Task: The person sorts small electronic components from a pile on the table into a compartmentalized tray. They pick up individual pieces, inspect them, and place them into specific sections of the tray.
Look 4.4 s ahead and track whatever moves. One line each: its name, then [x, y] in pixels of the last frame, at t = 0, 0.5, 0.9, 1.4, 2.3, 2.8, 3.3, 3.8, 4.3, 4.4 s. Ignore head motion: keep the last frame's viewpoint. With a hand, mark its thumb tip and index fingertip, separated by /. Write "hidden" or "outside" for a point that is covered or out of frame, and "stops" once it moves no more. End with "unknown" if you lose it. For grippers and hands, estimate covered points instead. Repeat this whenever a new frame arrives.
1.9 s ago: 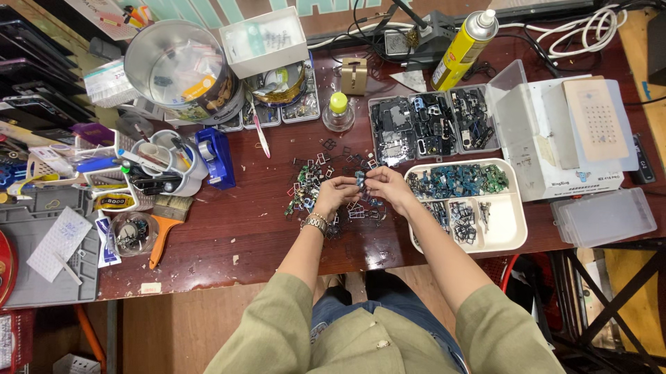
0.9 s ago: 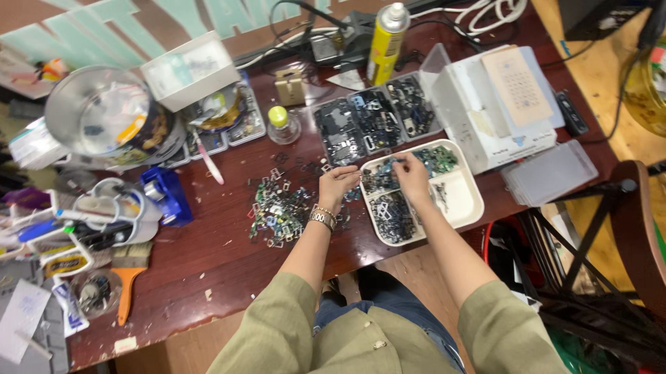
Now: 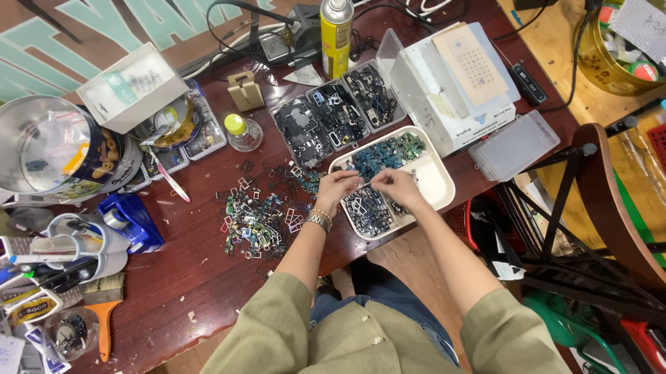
small metal SIM tray: hidden hidden hidden [296, 190] [346, 195] hidden hidden hidden hidden hidden
left hand: [356, 178]/[358, 174] [276, 201]/[273, 198] [253, 221]/[251, 218] [284, 223]/[277, 221] [341, 201]/[343, 198] [301, 204]/[300, 200] [231, 231]/[223, 221] [234, 227]/[226, 225] [232, 222]/[226, 219] [231, 217]/[226, 214]
right hand: [374, 186]/[375, 184] [307, 200]/[307, 193] [279, 209]/[273, 199] [295, 198]/[296, 192] [349, 201]/[352, 197] [328, 209]/[329, 195] [260, 246]/[249, 239] [264, 225]/[259, 216] [250, 217]/[248, 211] [252, 217]/[249, 207]

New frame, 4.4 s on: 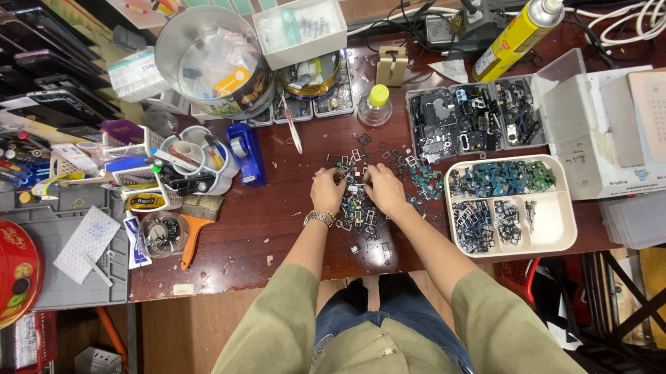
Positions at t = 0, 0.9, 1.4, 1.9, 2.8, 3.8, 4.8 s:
silver SIM tray: hidden [379, 172] [404, 169] [458, 194] [506, 211] hidden hidden
pale purple SIM tray: hidden hidden hidden hidden hidden [396, 213] [458, 215]
left hand: [345, 180]/[341, 176] [358, 172]/[354, 170] [387, 174]/[387, 168] [452, 197]/[450, 193] [486, 211]/[489, 210] [389, 201]/[385, 197] [451, 208]/[454, 207]
right hand: [366, 189]/[368, 178] [377, 177]/[379, 178] [405, 173]/[404, 173] [458, 198]/[459, 197] [505, 217]/[512, 211] [405, 207]/[411, 200] [466, 212]/[469, 210]

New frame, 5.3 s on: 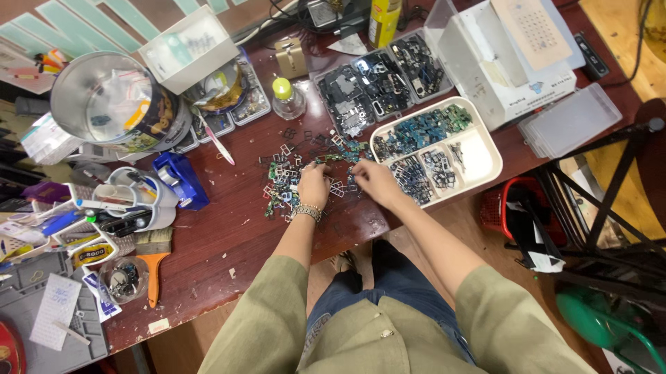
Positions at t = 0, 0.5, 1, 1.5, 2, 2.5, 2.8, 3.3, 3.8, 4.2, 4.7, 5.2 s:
pale purple SIM tray: [336, 189] [336, 189] [340, 178] [388, 168] hidden hidden hidden hidden hidden hidden hidden hidden
bunch of teal circuit boards: hidden hidden [350, 148] [350, 148] [353, 151] [354, 149] [353, 149] [345, 153] [391, 146] [416, 136] hidden hidden
left hand: [325, 179]/[328, 169] [319, 182]/[317, 178] [332, 173]/[334, 172] [364, 163]/[367, 161] [350, 164]/[345, 153] [351, 161]/[343, 154] [354, 157]/[344, 150] [336, 155]/[332, 151] [382, 149]/[383, 144] [388, 144]/[391, 144] [315, 160]/[313, 157] [312, 155]/[308, 157]
right hand: [356, 179]/[355, 173] [339, 192]/[340, 183] [341, 177]/[341, 177] [391, 170]/[392, 162] [365, 167]/[365, 152] [363, 168]/[366, 156] [364, 164]/[364, 150] [354, 152]/[360, 149] [394, 148]/[395, 141] [427, 139]/[432, 119] [342, 160]/[337, 151] [333, 158]/[336, 148]

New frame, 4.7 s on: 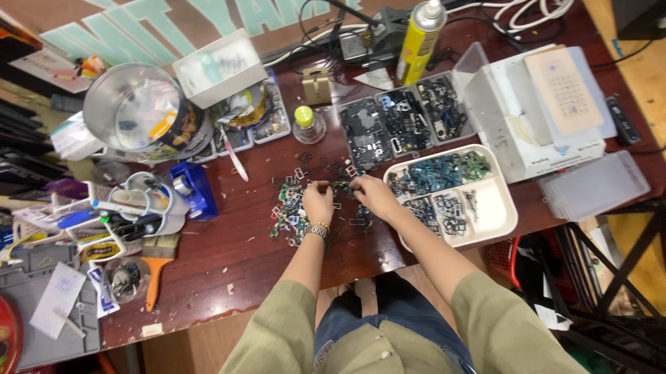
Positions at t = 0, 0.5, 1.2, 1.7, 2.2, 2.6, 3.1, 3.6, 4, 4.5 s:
small dark component: hidden hidden hidden hidden hidden [376, 183] [444, 137] [434, 110] hidden hidden
left hand: [330, 188]/[327, 185] [327, 184]/[323, 185] [381, 184]/[375, 184] [454, 178]/[452, 169] [374, 171]/[368, 167] [376, 184]/[371, 182] [444, 143]/[441, 141] [412, 139]/[414, 141] [333, 170]/[331, 170] [303, 199]/[301, 195]
right hand: [356, 193]/[353, 183] [348, 189]/[352, 179] [396, 180]/[399, 174] [465, 169]/[471, 166] [441, 166]/[448, 152] [409, 170]/[410, 167] [446, 126]/[446, 126] [436, 114]/[439, 108] [360, 168]/[359, 163] [324, 200]/[326, 185]

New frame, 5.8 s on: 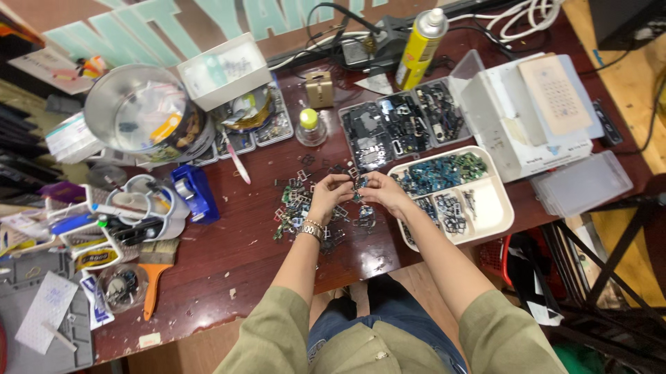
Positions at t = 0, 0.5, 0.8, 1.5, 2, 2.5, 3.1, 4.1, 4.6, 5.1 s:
narrow dark blue circuit board: [357, 187] [415, 192] [442, 182] hidden hidden hidden hidden hidden hidden hidden
bunch of silver and black SIM trays: hidden hidden hidden hidden hidden hidden [318, 183] [380, 188] [422, 197] [432, 207]
left hand: [349, 185]/[348, 179] [409, 192]/[410, 190] [402, 182]/[401, 179] [389, 175]/[386, 172] [306, 199]/[301, 195] [299, 201]/[294, 191] [314, 188]/[313, 185] [374, 190]/[372, 187] [405, 199]/[403, 197] [418, 211]/[419, 216]
right hand: [360, 191]/[359, 183] [417, 194]/[417, 190] [439, 185]/[438, 182] [399, 174]/[400, 167] [325, 199]/[327, 189] [321, 198]/[325, 192] [336, 180]/[336, 175] [403, 183]/[394, 178] [418, 198]/[417, 193] [433, 211]/[432, 205]

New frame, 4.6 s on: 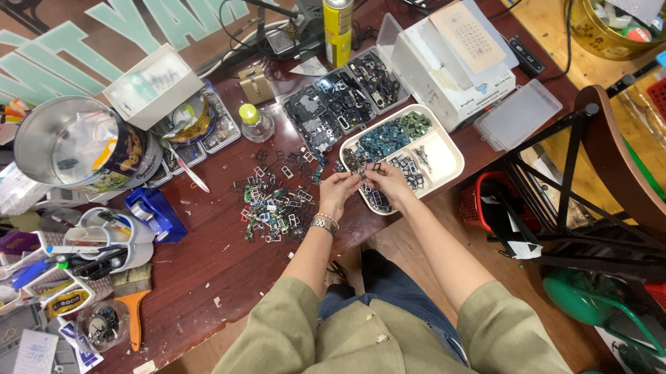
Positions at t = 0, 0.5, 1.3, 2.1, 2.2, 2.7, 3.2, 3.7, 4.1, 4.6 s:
bunch of silver and black SIM trays: [370, 170] [384, 177] hidden hidden hidden hidden hidden hidden hidden hidden
gray SIM tray: hidden hidden [296, 201] [306, 186] [311, 183] [357, 179] [376, 174] [382, 181] hidden hidden
left hand: [355, 176]/[353, 175] [372, 185]/[375, 189] [285, 209]/[284, 205] [302, 189]/[303, 187] [306, 188]/[307, 185] [353, 182]/[353, 180] [373, 178]/[372, 175] [368, 183]/[369, 175] [364, 184]/[362, 178] [278, 201]/[276, 198]
right hand: [368, 172]/[366, 168] [385, 181]/[383, 175] [302, 205]/[306, 195] [312, 186]/[312, 184] [316, 183]/[316, 181] [362, 178]/[360, 176] [380, 177]/[380, 170] [389, 184]/[385, 175] [384, 194]/[381, 182] [334, 187]/[334, 180]

